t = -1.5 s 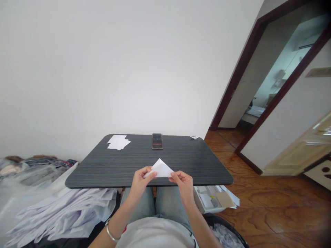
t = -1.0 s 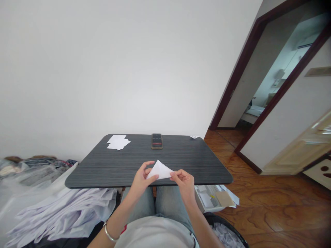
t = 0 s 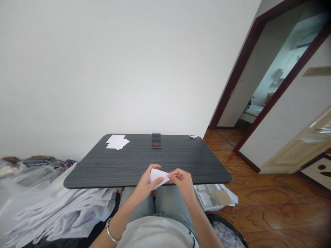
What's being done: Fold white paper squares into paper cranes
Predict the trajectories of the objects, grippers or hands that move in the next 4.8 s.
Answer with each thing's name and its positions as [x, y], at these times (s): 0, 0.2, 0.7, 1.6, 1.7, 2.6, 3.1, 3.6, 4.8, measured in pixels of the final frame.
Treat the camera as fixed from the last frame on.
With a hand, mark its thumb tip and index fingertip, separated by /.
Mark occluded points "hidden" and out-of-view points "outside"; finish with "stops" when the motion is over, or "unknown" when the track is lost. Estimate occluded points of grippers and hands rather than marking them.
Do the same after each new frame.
white paper folded into a triangle: [158, 177] [158, 177] [157, 177] [158, 174] [158, 175] [158, 175] [158, 174] [162, 170] [166, 173]
left hand: [163, 177]/[160, 168] [164, 179]/[161, 169] [164, 179]/[161, 175] [162, 175]/[158, 173] [162, 175]/[158, 173] [162, 175]/[158, 172] [163, 177]/[159, 172] [162, 176]/[157, 168] [157, 169]/[153, 167]
right hand: [168, 174]/[169, 177] [168, 174]/[169, 177] [168, 174]/[169, 175] [172, 170]/[172, 174] [172, 170]/[172, 174] [180, 166]/[173, 174] [170, 171]/[170, 178] [171, 171]/[171, 176] [165, 174]/[162, 178]

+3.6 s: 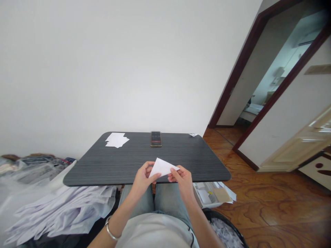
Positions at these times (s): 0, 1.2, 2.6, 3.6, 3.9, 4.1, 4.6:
left hand: [161, 173]/[156, 166] [156, 167]/[152, 165] [151, 163]/[152, 164] stops
right hand: [170, 169]/[171, 173] [164, 172]/[162, 175] [166, 172]/[165, 174] [166, 172]/[165, 176] stops

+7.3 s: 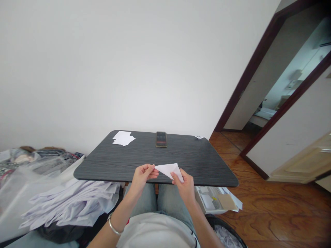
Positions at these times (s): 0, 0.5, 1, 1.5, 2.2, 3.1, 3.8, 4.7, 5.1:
white paper folded into a triangle: [171, 171] [171, 170] [171, 170] [171, 170] [167, 171] [158, 178] [166, 185] [167, 189] [167, 190]
left hand: [156, 165]/[157, 170] [152, 163]/[154, 166] [156, 164]/[156, 171] [156, 164]/[155, 171] [160, 185]/[167, 178] [157, 169]/[157, 172] [164, 177]/[160, 184] [167, 180]/[161, 188] [167, 179]/[162, 188]
right hand: [172, 173]/[173, 179] [173, 172]/[170, 172] [172, 172]/[170, 172] [172, 172]/[170, 174] [168, 170]/[169, 175] [165, 174]/[166, 176] [172, 167]/[169, 165] [174, 168]/[172, 172] [174, 169]/[172, 173]

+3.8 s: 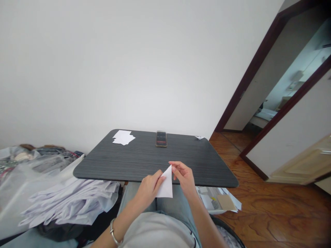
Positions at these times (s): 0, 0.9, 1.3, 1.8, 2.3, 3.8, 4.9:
white paper folded into a triangle: [166, 185] [167, 189] [167, 190] [168, 191] [167, 191] [162, 175] [163, 176]
left hand: [164, 177]/[161, 184] [167, 180]/[161, 188] [167, 179]/[162, 188] [168, 180]/[163, 189] [168, 179]/[162, 189] [167, 190]/[170, 175] [167, 187]/[170, 173]
right hand: [173, 167]/[169, 165] [175, 168]/[173, 172] [174, 169]/[172, 173] [175, 167]/[174, 174] [174, 170]/[172, 174] [173, 166]/[174, 172] [174, 177]/[168, 171]

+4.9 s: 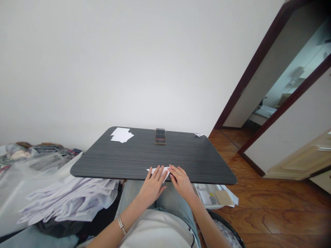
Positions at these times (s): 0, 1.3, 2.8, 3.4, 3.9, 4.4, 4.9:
left hand: [165, 185]/[169, 171] [163, 184]/[166, 172] [160, 184]/[162, 174] [160, 185]/[163, 173] [159, 185]/[162, 173] [159, 184]/[163, 173] [161, 187]/[159, 170]
right hand: [173, 175]/[167, 169] [170, 179]/[165, 170] [166, 183]/[164, 171] [164, 185]/[162, 171] [164, 185]/[162, 171] stops

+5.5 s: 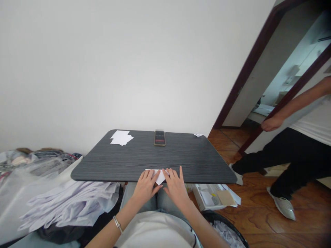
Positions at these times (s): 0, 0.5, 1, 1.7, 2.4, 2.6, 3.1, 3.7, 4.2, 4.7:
white paper folded into a triangle: [160, 175] [160, 175] [160, 175] [160, 175] [159, 175] [159, 174] [157, 167] [160, 164] [162, 166] [162, 167]
left hand: [162, 185]/[162, 171] [157, 184]/[160, 172] [154, 183]/[157, 173] [157, 184]/[161, 173] [149, 183]/[151, 172] [154, 185]/[152, 170] [154, 165]/[154, 159] [159, 171]/[160, 166] [157, 170]/[161, 167] [157, 182]/[163, 177]
right hand: [164, 185]/[162, 170] [167, 183]/[165, 170] [173, 184]/[170, 170] [163, 185]/[160, 170] [176, 184]/[170, 169] [175, 184]/[171, 170] [173, 185]/[167, 174] [172, 184]/[166, 175] [174, 178]/[168, 167] [168, 180]/[166, 170]

